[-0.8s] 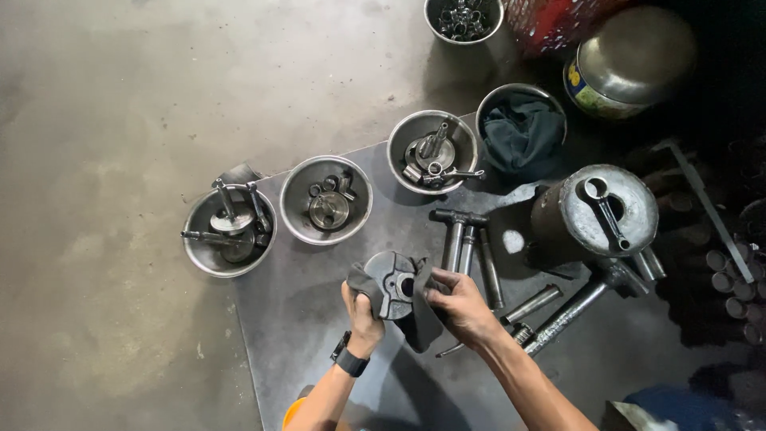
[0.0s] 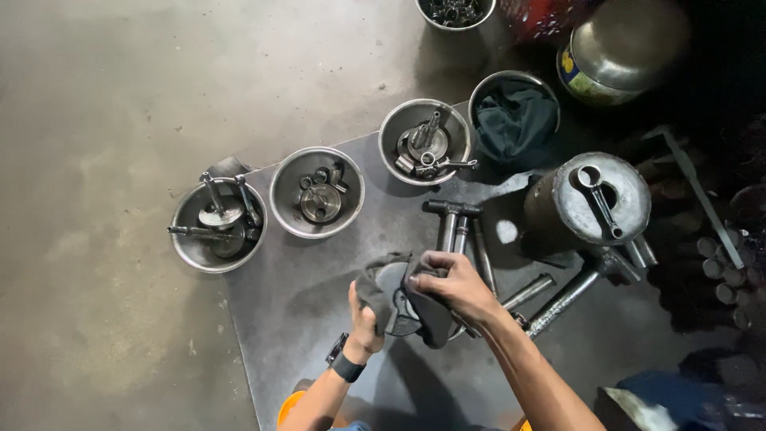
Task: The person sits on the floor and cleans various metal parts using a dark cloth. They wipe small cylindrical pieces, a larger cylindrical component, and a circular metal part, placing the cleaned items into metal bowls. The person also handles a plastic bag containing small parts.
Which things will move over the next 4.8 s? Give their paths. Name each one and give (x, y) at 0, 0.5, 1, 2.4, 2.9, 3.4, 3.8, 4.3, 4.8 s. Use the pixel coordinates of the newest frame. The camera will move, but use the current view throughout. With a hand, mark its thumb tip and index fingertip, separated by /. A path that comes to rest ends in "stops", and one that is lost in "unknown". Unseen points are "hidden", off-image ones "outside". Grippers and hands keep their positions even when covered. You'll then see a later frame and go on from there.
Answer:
round metal crankshaft half with shaft: (399, 298) (399, 296) (388, 249) (391, 308) (426, 309) (387, 282) (452, 321) (498, 292) (331, 216)
dark gray cloth: (429, 311) (425, 311) (392, 258) (406, 296) (409, 304) (422, 296) (423, 307) (413, 307) (428, 304)
left hand: (373, 309)/(368, 282) (375, 310)/(377, 276) (381, 274)/(375, 263) (405, 276)/(405, 284) (418, 337)/(421, 302) (366, 274)/(364, 284) (427, 291)/(443, 290) (436, 316)/(436, 281) (335, 223)/(327, 211)
right hand: (426, 279)/(420, 269) (413, 271)/(414, 279) (416, 308)/(416, 289) (438, 333)/(422, 287) (441, 318)/(426, 288) (472, 340)/(469, 293) (448, 361)/(450, 279) (514, 290)/(497, 279) (400, 248)/(387, 239)

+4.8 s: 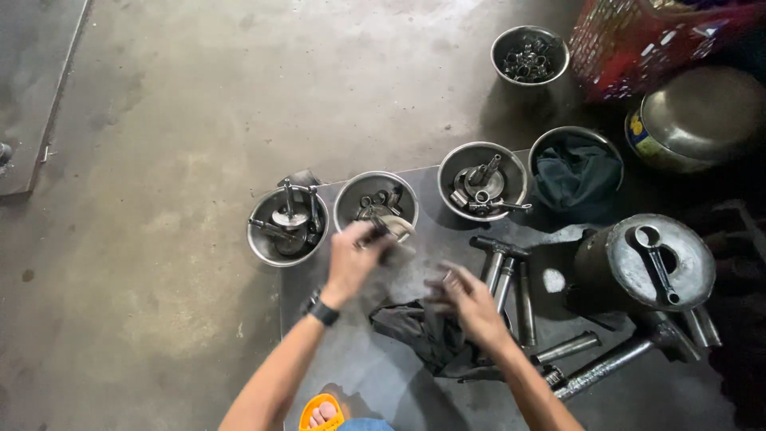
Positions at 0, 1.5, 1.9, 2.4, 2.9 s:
dark teal cloth: (574, 174) (582, 148) (748, 93) (639, 191) (700, 197)
left hand: (391, 241)/(386, 230) (393, 256)/(390, 226) (546, 139)/(559, 149) (655, 141)/(655, 126) (626, 124)/(679, 141)
right hand: (448, 277)/(436, 266) (604, 155)/(613, 146) outside (642, 163)/(609, 146) (665, 169)/(672, 151)

